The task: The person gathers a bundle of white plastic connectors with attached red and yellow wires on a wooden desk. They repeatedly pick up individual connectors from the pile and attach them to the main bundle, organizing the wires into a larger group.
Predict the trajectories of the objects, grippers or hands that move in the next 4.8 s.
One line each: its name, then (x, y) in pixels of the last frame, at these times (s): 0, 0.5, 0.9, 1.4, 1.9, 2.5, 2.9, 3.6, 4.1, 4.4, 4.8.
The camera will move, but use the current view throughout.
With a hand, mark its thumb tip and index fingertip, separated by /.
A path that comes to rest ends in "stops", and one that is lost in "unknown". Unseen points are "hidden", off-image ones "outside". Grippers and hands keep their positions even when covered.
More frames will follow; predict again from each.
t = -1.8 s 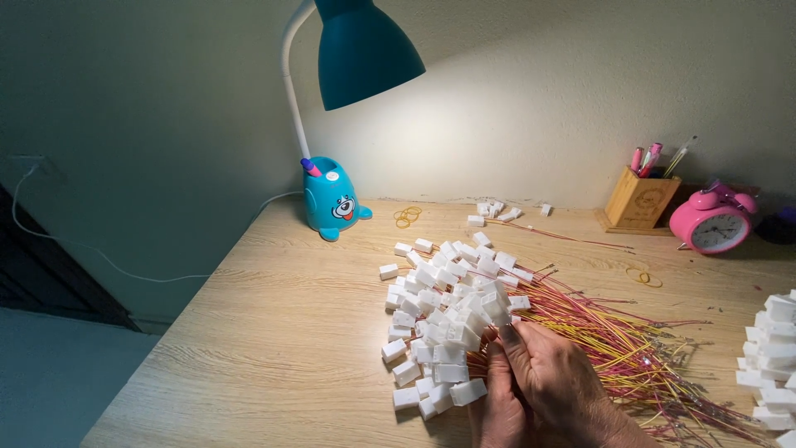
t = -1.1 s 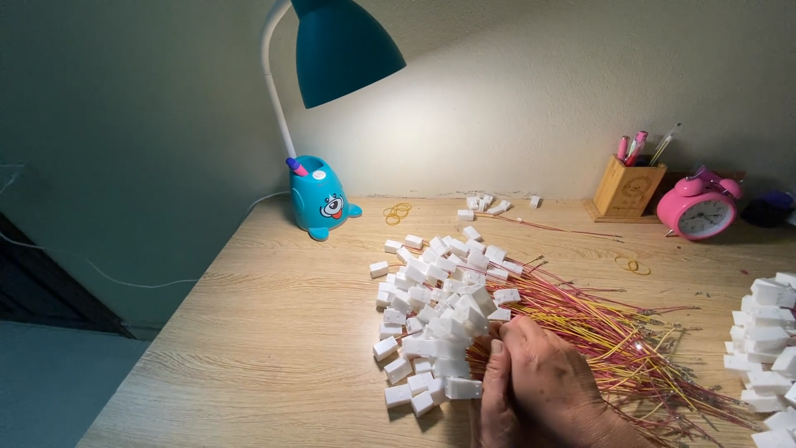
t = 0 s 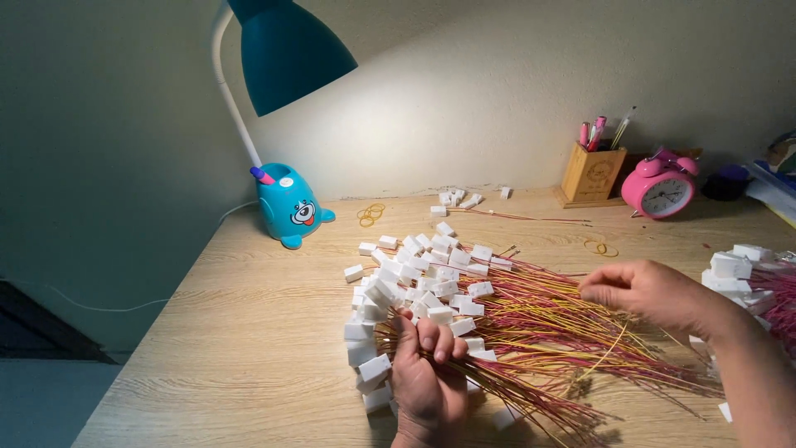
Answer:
large bundle of white connectors with red and yellow wires: (392, 339) (405, 337) stops
small bunch of wired white connectors: hidden (501, 262) (500, 262) (479, 231) (498, 263) (471, 227) (448, 244) (475, 181) (421, 260) (422, 258) (441, 219)
left hand: (399, 315)/(413, 318) (415, 320)/(432, 318) stops
right hand: (580, 294)/(576, 302) (512, 265)/(512, 269) (514, 272)/(514, 273) (521, 242)/(523, 249) (515, 274)/(524, 276) (488, 232)/(495, 246) (451, 257)/(464, 256) (476, 200)/(475, 207) (431, 268)/(439, 265) (434, 273)/(443, 264) (456, 232)/(455, 248)

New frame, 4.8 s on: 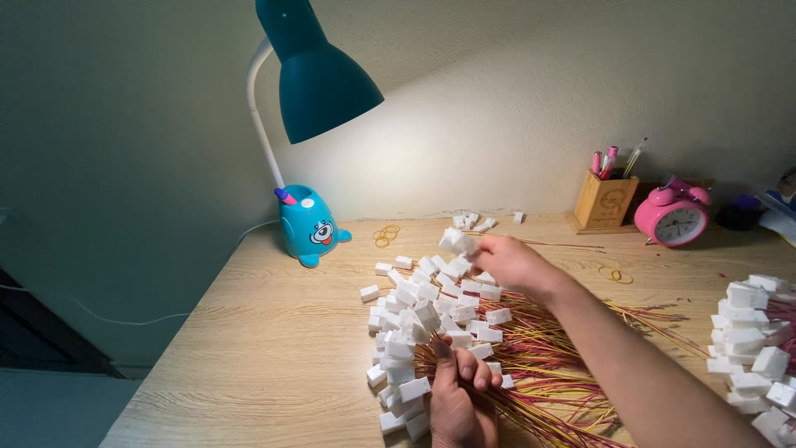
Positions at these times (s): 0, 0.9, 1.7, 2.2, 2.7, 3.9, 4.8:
large bundle of white connectors with red and yellow wires: (425, 356) (463, 360) (509, 237) (459, 239) (462, 245) (539, 174) (554, 269)
small bunch of wired white connectors: (459, 243) (476, 317) hidden hidden hidden hidden hidden
right hand: (474, 256)/(472, 271) (477, 339)/(463, 338) (618, 324)/(611, 324) (623, 329)/(617, 325) (638, 305)/(632, 316) outside/(542, 431) (582, 267)/(579, 243)

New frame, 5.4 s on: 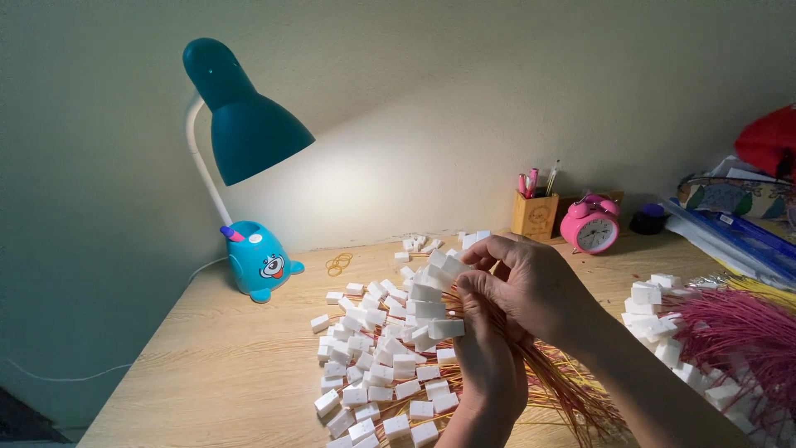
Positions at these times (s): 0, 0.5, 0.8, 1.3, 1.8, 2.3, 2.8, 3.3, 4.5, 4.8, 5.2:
large bundle of white connectors with red and yellow wires: (458, 299) (468, 304) (456, 300) (428, 302) (421, 309) (399, 306) (362, 307) (332, 316) outside stops
small bunch of wired white connectors: hidden hidden hidden hidden hidden hidden (477, 307) (477, 307) (445, 324) (483, 257) (468, 287)
left hand: (460, 283)/(495, 255) (493, 284)/(508, 305) (499, 283)/(497, 275) (413, 298)/(456, 279) (423, 299)/(451, 300) (396, 284)/(415, 293) (358, 284)/(379, 292) (328, 293)/(352, 298) (299, 427)/(326, 427) stops
right hand: (462, 280)/(463, 268) (449, 280)/(463, 269) (439, 293)/(437, 254) (469, 337)/(474, 270) (489, 367)/(498, 382) (546, 410)/(530, 397) (550, 403)/(538, 383) (503, 347)/(496, 346) (457, 331)/(459, 326) (485, 276)/(479, 278) (488, 297)/(487, 303)

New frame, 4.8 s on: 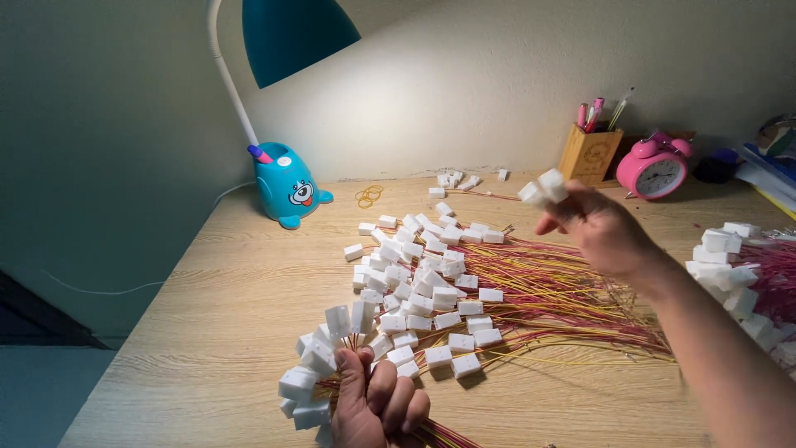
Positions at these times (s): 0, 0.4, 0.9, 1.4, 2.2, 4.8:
large bundle of white connectors with red and yellow wires: (338, 376) (338, 377) (339, 373) (341, 374) (402, 371) (361, 385)
small bunch of wired white connectors: (546, 189) (526, 220) (493, 291) (555, 235) (506, 344) hidden
left hand: (340, 353)/(368, 355) (340, 355)/(366, 358) (340, 351)/(369, 354) (342, 350)/(371, 354) (418, 348)/(437, 363) unknown
right hand: (546, 211)/(537, 212) (549, 233)/(545, 240) (512, 303)/(526, 304) (553, 242)/(551, 270) (511, 334)/(505, 351) (402, 379)/(400, 350)

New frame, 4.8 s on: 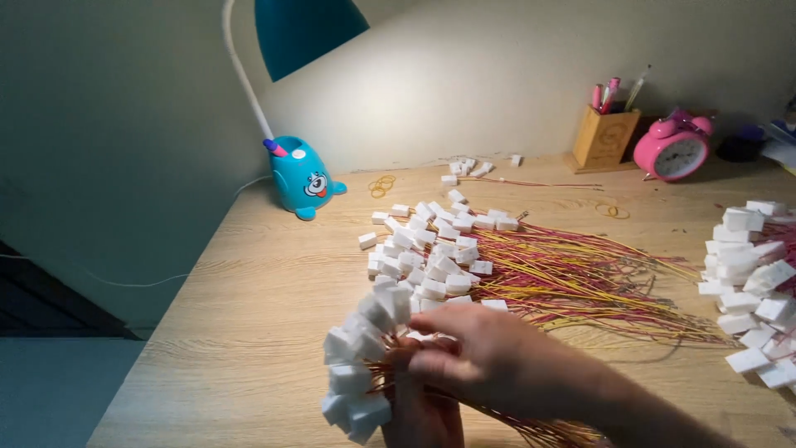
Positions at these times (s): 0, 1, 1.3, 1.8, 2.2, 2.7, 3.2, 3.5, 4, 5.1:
large bundle of white connectors with red and yellow wires: (383, 363) (357, 357) stops
small bunch of wired white connectors: hidden (502, 318) (500, 319) (511, 296) (499, 291) (494, 308) (499, 297) (486, 317) (487, 341) (459, 350)
right hand: (422, 357)/(419, 331) (513, 330)/(515, 303) (509, 329)/(512, 314) (515, 300)/(522, 303) (512, 322)/(517, 296) (511, 319)/(510, 311) (518, 313)/(512, 317) (504, 332)/(506, 331) (507, 355)/(503, 348) (473, 350)/(484, 346)

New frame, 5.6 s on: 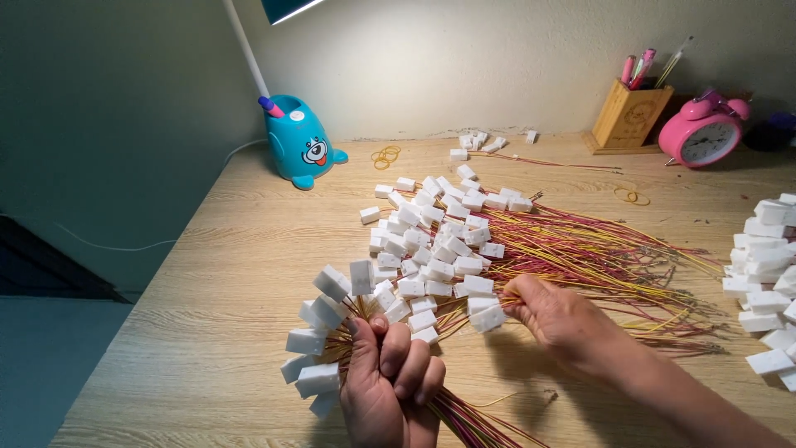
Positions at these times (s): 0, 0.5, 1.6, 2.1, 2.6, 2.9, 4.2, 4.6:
large bundle of white connectors with red and yellow wires: (348, 341) (353, 340) (388, 346) (398, 340) (322, 360) (338, 354) hidden hidden
single white connector with wires: hidden hidden hidden hidden (495, 247) (495, 247) (495, 228) (478, 231)
right hand: (510, 310)/(510, 310) (523, 311)/(520, 319) (415, 338)/(410, 285) (415, 341)/(418, 299) outside/(535, 405) (483, 429)/(459, 331) (508, 232)/(501, 242) (503, 235)/(497, 232)

